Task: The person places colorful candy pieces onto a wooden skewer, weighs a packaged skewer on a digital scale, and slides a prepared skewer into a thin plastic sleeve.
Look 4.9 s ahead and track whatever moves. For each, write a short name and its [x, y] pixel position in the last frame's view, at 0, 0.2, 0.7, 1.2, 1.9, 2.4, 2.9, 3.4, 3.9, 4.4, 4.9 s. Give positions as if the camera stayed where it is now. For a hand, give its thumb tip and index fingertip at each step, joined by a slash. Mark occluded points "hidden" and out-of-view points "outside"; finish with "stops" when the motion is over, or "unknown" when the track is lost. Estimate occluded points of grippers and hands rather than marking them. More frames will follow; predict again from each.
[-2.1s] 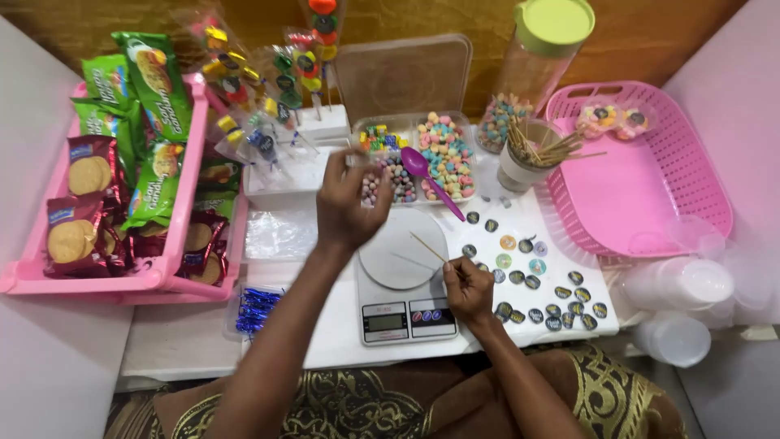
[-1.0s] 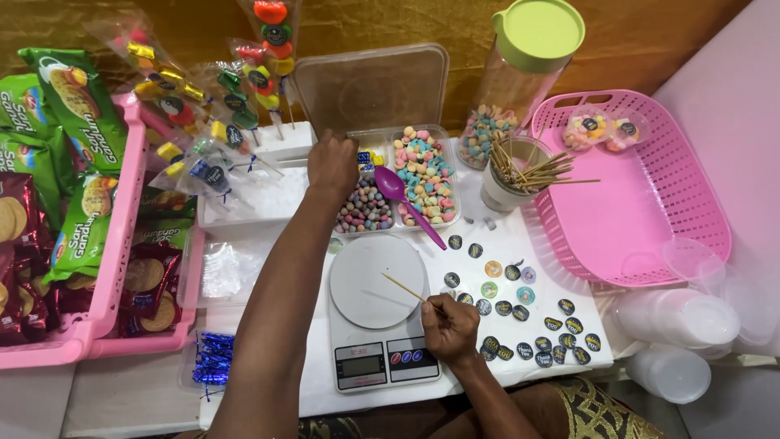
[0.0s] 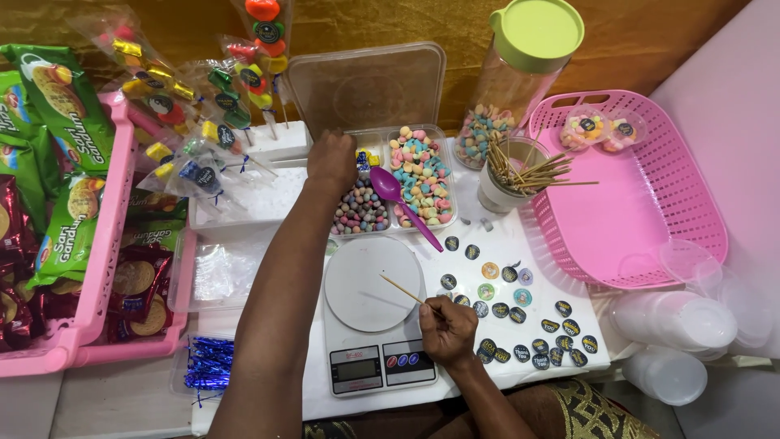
wooden skewer: [407, 293] [407, 292] [409, 292] [404, 293] [395, 287] [398, 287] [398, 290] [412, 290] [417, 294] [415, 299] [421, 302]
yellow cube candy: hidden hidden hidden [362, 180] [363, 264] [374, 270] [378, 274] [391, 281] [404, 288] [409, 293] [413, 297]
left hand: [341, 157]/[348, 151] [343, 153]/[347, 147] [345, 152]/[346, 141] [362, 185]/[358, 174] [354, 266]/[360, 257] [371, 273]/[371, 265] [377, 277]/[376, 269] [395, 286]/[393, 278] [407, 294]/[405, 288] [403, 258]/[382, 226] [341, 153]/[349, 150]
right hand: [424, 305]/[421, 313] [424, 305]/[422, 313] [425, 305]/[421, 311] [422, 305]/[419, 321] [411, 300]/[414, 321] [412, 298]/[414, 319] [412, 299]/[405, 311] [419, 295]/[420, 309] stops

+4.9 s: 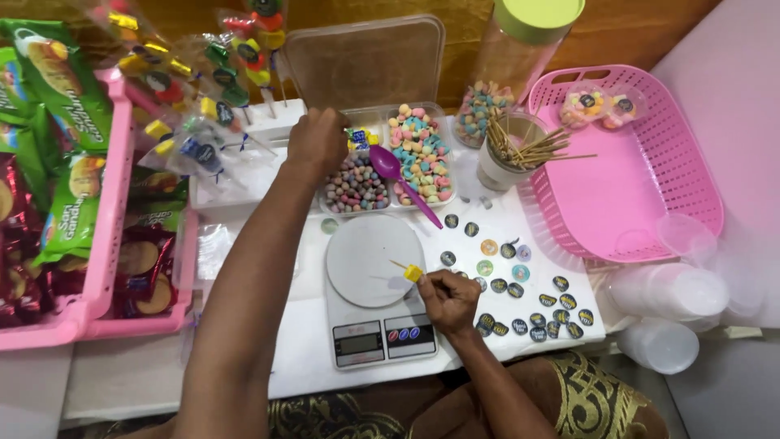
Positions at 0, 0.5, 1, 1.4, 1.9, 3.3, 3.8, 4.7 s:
green cube candy: hidden hidden hidden [358, 143] [337, 228] [372, 245] [382, 250] [395, 255]
left hand: [339, 133]/[347, 130] [337, 131]/[339, 136] [341, 138]/[343, 129] [356, 150]/[364, 141] [319, 231]/[335, 223] [365, 245]/[370, 245] [380, 250]/[377, 249] [403, 260]/[396, 254]

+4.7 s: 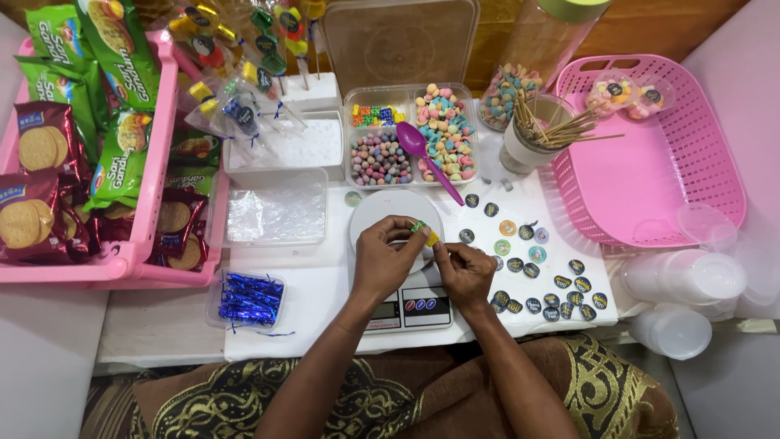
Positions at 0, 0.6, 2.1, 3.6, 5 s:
left hand: [426, 231]/[419, 226] [373, 114]/[377, 112] [369, 109]/[370, 101] [365, 113]/[369, 111] [378, 201]/[375, 197]

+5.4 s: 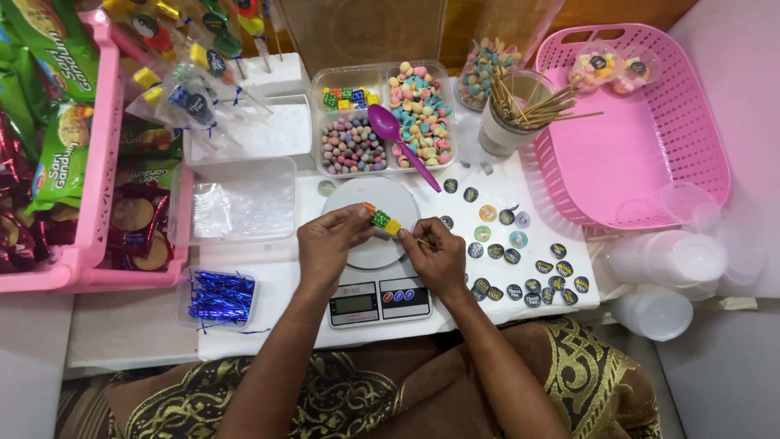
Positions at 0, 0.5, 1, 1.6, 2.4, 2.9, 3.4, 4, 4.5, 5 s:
thin clear plastic sleeve: hidden hidden hidden hidden hidden hidden [245, 207] [265, 228] [302, 240] [326, 236]
left hand: [367, 210]/[363, 209] [379, 216]/[373, 214] [391, 255]/[370, 227] [310, 267]/[301, 250] [270, 194]/[252, 206] [261, 218]/[249, 198] [252, 203]/[253, 194] [277, 217]/[260, 219] [321, 254]/[323, 245] [323, 244]/[313, 238]

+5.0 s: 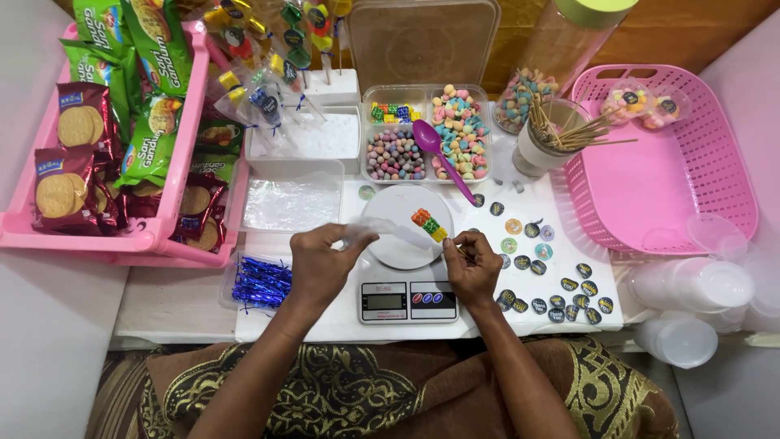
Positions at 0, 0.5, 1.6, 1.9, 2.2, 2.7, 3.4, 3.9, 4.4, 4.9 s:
wooden skewer: [445, 240] [450, 249] [447, 248] [446, 248] [445, 247] [439, 245] [438, 243] [433, 251] stops
yellow cube candy: [439, 234] [441, 243] [439, 243] [437, 242] [438, 241] [429, 238] [430, 236] [424, 245] stops
green cube candy: [430, 226] [432, 237] [428, 237] [427, 236] [427, 235] [418, 232] [419, 230] [413, 239] stops
orange cube candy: [420, 217] [421, 231] [416, 233] [415, 232] [415, 230] [406, 227] [407, 225] [401, 234] [399, 235] [403, 230]
thin clear plastic sleeve: [375, 228] [390, 216] [390, 226] [389, 226] [390, 226] [385, 225] [383, 226] [380, 229] [382, 232] [391, 224]
left hand: [372, 235]/[364, 229] [369, 195]/[376, 196] [372, 203]/[370, 211] [369, 202]/[368, 212] [368, 207]/[368, 214] [370, 205]/[370, 213] [359, 210]/[363, 224] [362, 209]/[364, 225] [370, 220]/[366, 238] [415, 242]/[417, 241]
right hand: [450, 238]/[452, 244] [449, 246]/[451, 251] [446, 246]/[452, 252] [444, 246]/[450, 253] [445, 245]/[450, 252] [438, 244]/[449, 251] [438, 243]/[448, 250] [435, 247]/[445, 254] stops

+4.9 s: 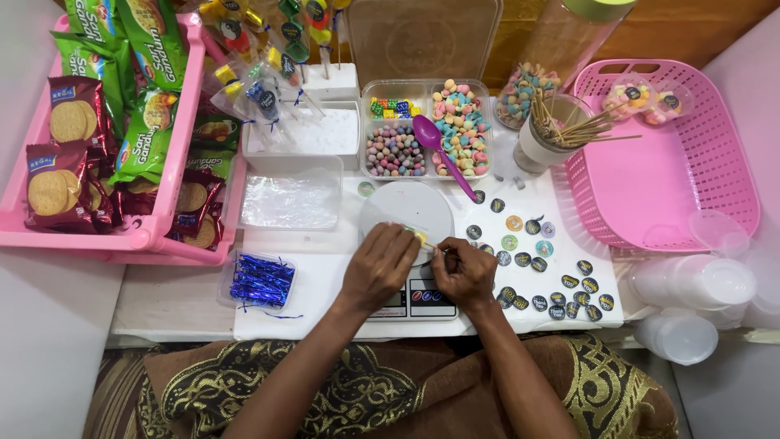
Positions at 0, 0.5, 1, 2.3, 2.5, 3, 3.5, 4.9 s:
wooden skewer: [430, 245] [435, 241] [439, 244] [412, 238] [416, 240] [408, 248] [404, 252] [407, 260]
yellow cube candy: [420, 239] [428, 238] [429, 238] [398, 227] [402, 228] [391, 237] [388, 242] [396, 251]
green cube candy: [409, 232] [417, 229] [417, 229] [386, 217] [390, 220] [378, 230] [374, 233] [385, 240]
orange cube candy: [402, 227] [406, 222] [406, 220] [374, 208] [377, 210] [364, 223] [360, 224] [374, 229]
thin clear plastic sleeve: [390, 221] [403, 222] [411, 225] [391, 226] [396, 227] [390, 232] [386, 237] [397, 245]
left hand: [415, 239]/[416, 238] [402, 258]/[351, 220] [406, 234]/[403, 217] [414, 258]/[411, 251] [418, 262]/[416, 257] [404, 239]/[408, 240] [413, 242]/[407, 269] [420, 267]/[418, 265]
right hand: [437, 248]/[441, 248] [449, 248]/[442, 240] [458, 255]/[466, 227] [446, 266]/[440, 274] [447, 269]/[443, 274] [445, 267]/[444, 276] [440, 274]/[440, 284] [437, 289]/[436, 248]

